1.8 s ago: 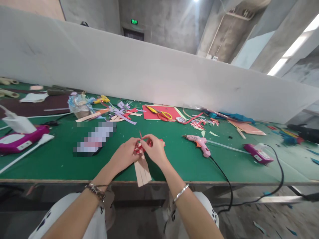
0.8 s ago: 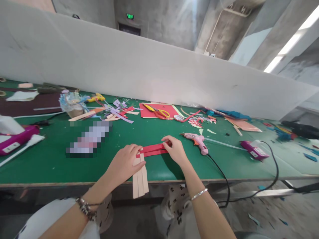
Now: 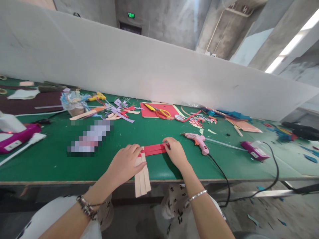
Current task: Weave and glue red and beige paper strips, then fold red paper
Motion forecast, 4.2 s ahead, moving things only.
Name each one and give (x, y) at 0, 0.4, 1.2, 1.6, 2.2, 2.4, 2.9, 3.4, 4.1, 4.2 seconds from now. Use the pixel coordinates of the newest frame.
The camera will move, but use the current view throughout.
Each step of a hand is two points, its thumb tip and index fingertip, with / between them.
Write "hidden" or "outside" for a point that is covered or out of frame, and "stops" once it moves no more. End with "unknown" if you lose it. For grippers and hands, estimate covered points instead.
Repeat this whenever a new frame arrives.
right hand: (167, 145)/(162, 143) (167, 145)/(163, 145) (165, 146)/(160, 145) (157, 154)/(148, 151) (163, 152)/(154, 150) (156, 154)/(146, 152) (150, 155)/(145, 153) (164, 151)/(155, 150) (173, 150)/(163, 147) (173, 150)/(164, 147)

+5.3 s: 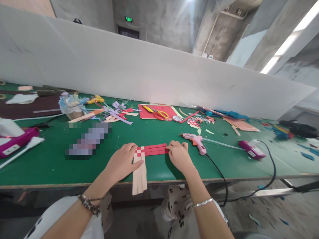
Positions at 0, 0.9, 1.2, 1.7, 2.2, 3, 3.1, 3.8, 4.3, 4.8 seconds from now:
red and beige woven paper strips: (143, 157) (143, 150) (138, 140) (146, 143) (151, 142) (152, 141) (153, 142) (150, 144) (146, 146) (141, 148)
left hand: (141, 159)/(139, 150) (143, 145)/(143, 147) (136, 133)/(139, 137) (142, 138)/(145, 146) (147, 146)/(147, 154) (79, 132)/(76, 127) (75, 142)/(71, 135) (76, 139)/(64, 135) (145, 145)/(143, 152) (144, 147)/(143, 153)
right hand: (172, 150)/(166, 151) (165, 143)/(165, 134) (161, 135)/(162, 130) (151, 137)/(150, 145) (155, 135)/(155, 145) (158, 134)/(157, 143) (159, 135)/(157, 144) (155, 137)/(153, 144) (150, 142)/(147, 144) (147, 142)/(146, 146)

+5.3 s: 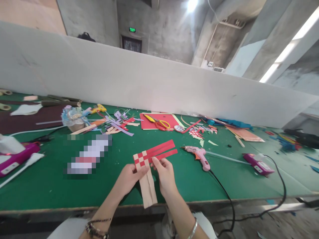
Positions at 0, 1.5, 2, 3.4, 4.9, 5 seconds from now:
red and beige woven paper strips: (147, 165) (146, 172) (145, 171) (143, 178) (154, 161) (150, 166)
left hand: (149, 167)/(149, 173) (144, 165)/(144, 167) (143, 164)/(142, 164) (141, 167)/(143, 168) (133, 158)/(131, 149) (139, 166)/(138, 155)
right hand: (153, 157)/(153, 163) (156, 157)/(156, 164) (157, 157)/(157, 163) (156, 162)/(150, 168) (155, 162)/(159, 166) (152, 165)/(155, 168)

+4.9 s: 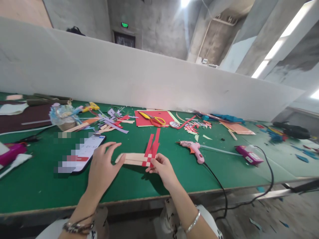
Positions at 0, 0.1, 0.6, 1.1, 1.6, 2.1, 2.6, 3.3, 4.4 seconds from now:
red and beige woven paper strips: (148, 157) (145, 162) (147, 167) (147, 166) (148, 167) (147, 171) (140, 167) (137, 169) (135, 172)
pink hot glue gun: (194, 148) (194, 148) (194, 148) (194, 148) (194, 148) (194, 148) (194, 148) (196, 145) (160, 162)
left hand: (126, 154)/(124, 146) (133, 162)/(132, 152) (144, 177)/(145, 164) (144, 173)/(146, 165) (144, 172)/(149, 169) (148, 175)/(149, 172) (141, 168)/(141, 162) (132, 168)/(134, 168) (122, 171)/(124, 168)
right hand: (149, 157)/(153, 161) (146, 160)/(150, 164) (152, 163)/(152, 157) (153, 164)/(146, 160) (155, 163)/(152, 152) (148, 173)/(142, 162) (186, 148)/(183, 150) (200, 154)/(200, 153) (164, 172)/(168, 162)

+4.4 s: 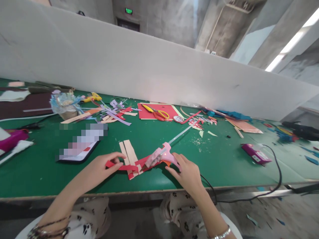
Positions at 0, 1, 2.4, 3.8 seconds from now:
pink hot glue gun: (163, 155) (168, 153) (189, 147) (184, 148)
left hand: (123, 163)/(125, 160) (126, 161)/(127, 159) (128, 160)/(129, 159) (132, 158)/(134, 160)
right hand: (167, 166)/(171, 156) (175, 162)/(177, 154) (196, 156)/(197, 150) (190, 156)/(192, 149)

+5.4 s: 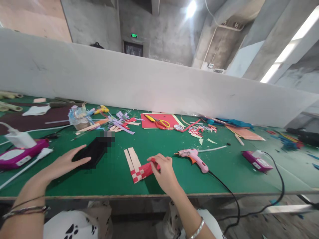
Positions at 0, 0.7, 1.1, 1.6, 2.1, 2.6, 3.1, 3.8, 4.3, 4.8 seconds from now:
right hand: (154, 162)/(147, 161) (155, 160)/(150, 161) (157, 159)/(153, 158) (165, 162)/(160, 158) (168, 160)/(163, 158) (166, 159)/(163, 161) (161, 169)/(155, 168) (163, 173)/(159, 169) (167, 169)/(163, 166) (172, 169)/(167, 166)

